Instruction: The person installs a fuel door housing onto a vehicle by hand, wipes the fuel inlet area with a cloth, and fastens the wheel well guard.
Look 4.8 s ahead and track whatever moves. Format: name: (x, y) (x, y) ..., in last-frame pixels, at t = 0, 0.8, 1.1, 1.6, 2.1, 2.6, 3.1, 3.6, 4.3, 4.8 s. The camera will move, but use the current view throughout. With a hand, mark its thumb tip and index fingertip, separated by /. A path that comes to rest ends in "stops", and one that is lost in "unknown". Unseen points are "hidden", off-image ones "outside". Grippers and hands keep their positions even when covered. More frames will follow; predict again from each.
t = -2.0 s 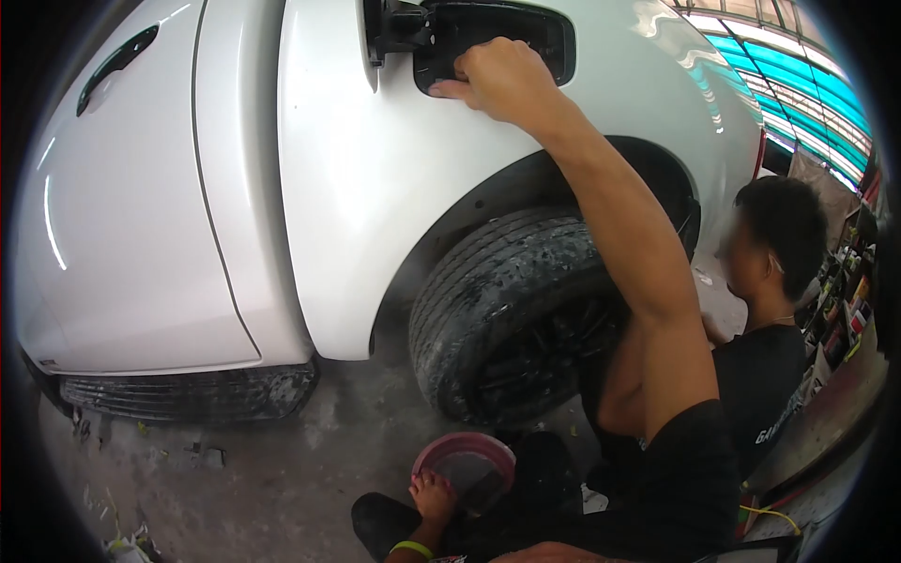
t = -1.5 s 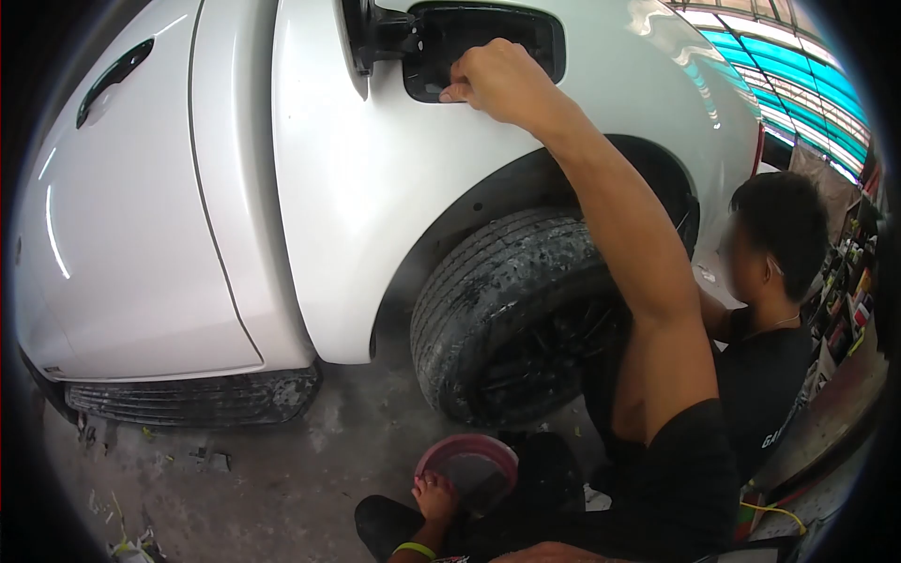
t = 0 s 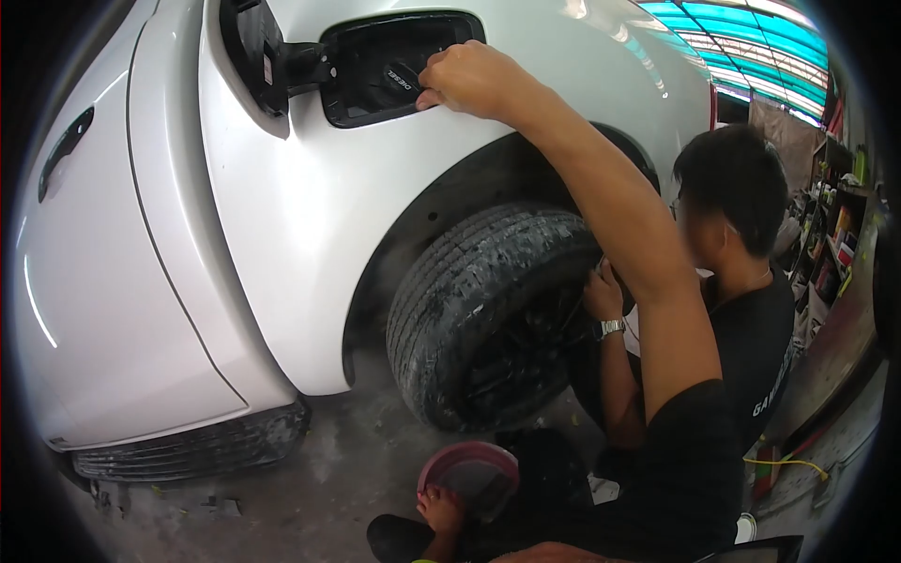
right hand: (421, 99)/(434, 87) (416, 99)/(427, 84) (405, 103)/(417, 85) (376, 113)/(391, 94) (412, 103)/(424, 88) (420, 101)/(430, 87) (428, 95)/(442, 78) (423, 102)/(434, 79) (404, 103)/(416, 83) (388, 108)/(402, 90)

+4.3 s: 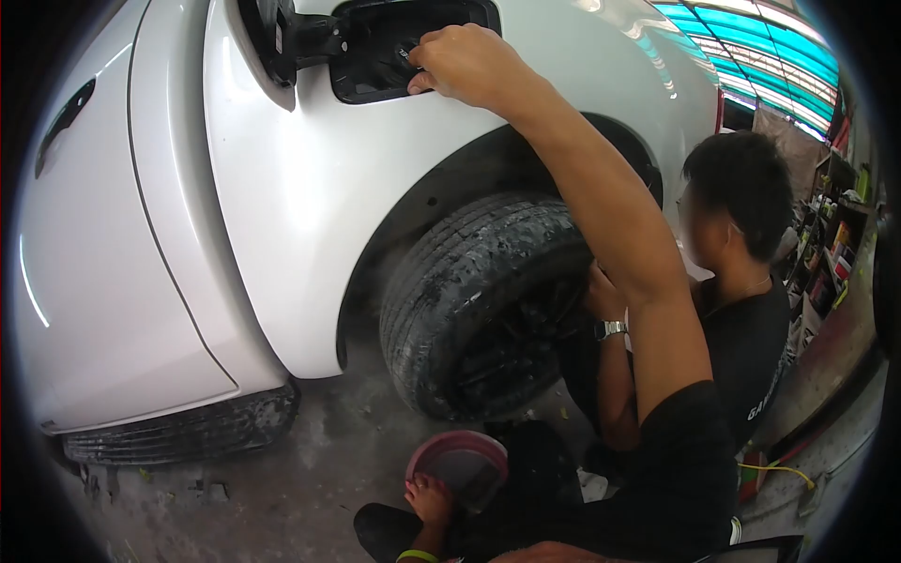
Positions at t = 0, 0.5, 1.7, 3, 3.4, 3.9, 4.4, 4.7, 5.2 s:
pink cloth: hidden hidden hidden (456, 76) (408, 100) (378, 394) (444, 490) (436, 477) (435, 475)
pink plastic basin: (458, 472) (458, 473) (458, 474) (482, 460) (470, 473) (460, 475) stops
left hand: (442, 480)/(426, 472) (442, 481)/(427, 473) (441, 479)/(427, 470) (476, 85)/(469, 67) (426, 120)/(427, 86) (386, 394)/(367, 383) (452, 485)/(446, 478) (441, 472)/(433, 466) (438, 473)/(430, 467)
right hand: (415, 82)/(428, 62) (398, 86)/(413, 68) (434, 78)/(446, 62) (438, 428)/(436, 417) (436, 471)/(432, 457) (466, 464)/(463, 438) (476, 470)/(474, 449) (471, 463)/(476, 448) (471, 463)/(479, 453)

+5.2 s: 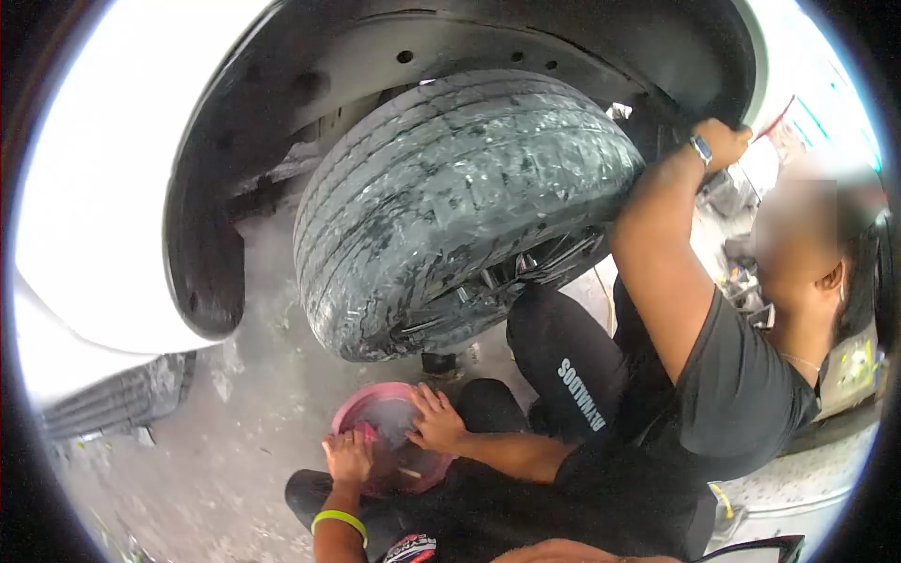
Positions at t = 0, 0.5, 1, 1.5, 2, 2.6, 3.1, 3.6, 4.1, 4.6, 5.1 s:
left hand: (368, 438)/(358, 427) (370, 437)/(360, 429) (370, 437)/(361, 427) (369, 438)/(359, 425) (308, 555)/(301, 553) (339, 558)/(341, 558) (314, 539)/(315, 539) (310, 525)/(309, 523) (337, 538)/(333, 534) (365, 515)/(355, 503) (400, 435)/(379, 419)

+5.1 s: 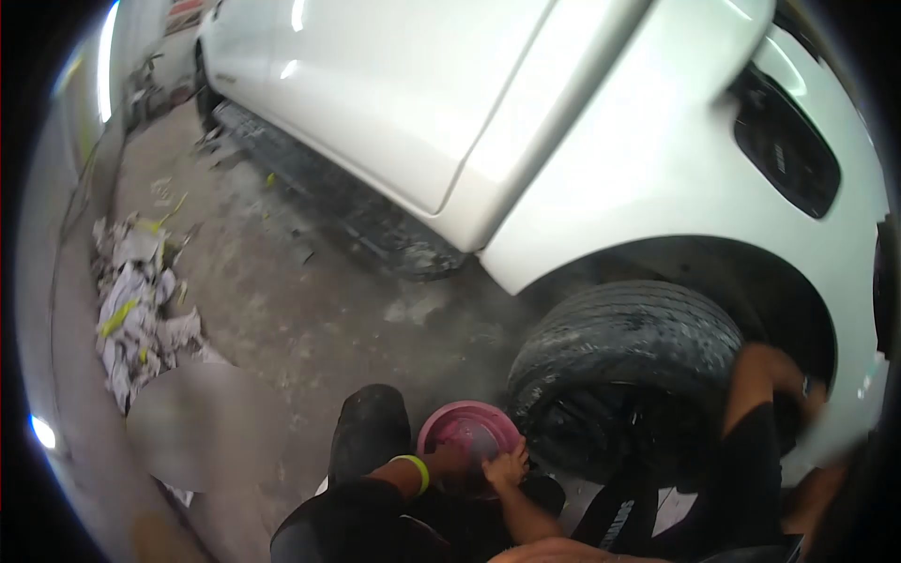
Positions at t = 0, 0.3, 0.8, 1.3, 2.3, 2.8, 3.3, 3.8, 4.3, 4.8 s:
pink cloth: hidden hidden hidden (484, 440) (456, 450) (507, 472) (474, 446) (462, 436) (452, 432) (447, 428)
left hand: (464, 459)/(466, 437) (467, 452)/(469, 430) (460, 450)/(459, 444) (484, 425)/(490, 428) (474, 450)/(476, 446) (483, 464)/(483, 452) (470, 461)/(476, 450) (454, 437)/(472, 424) (442, 434)/(459, 415) (439, 431)/(456, 414)
right hand: (484, 455)/(501, 452) (483, 450)/(500, 450) (484, 450)/(502, 453) (480, 458)/(497, 441) (470, 433)/(479, 433) (739, 467)/(738, 467) (530, 441)/(535, 438) (501, 449)/(519, 441) stops

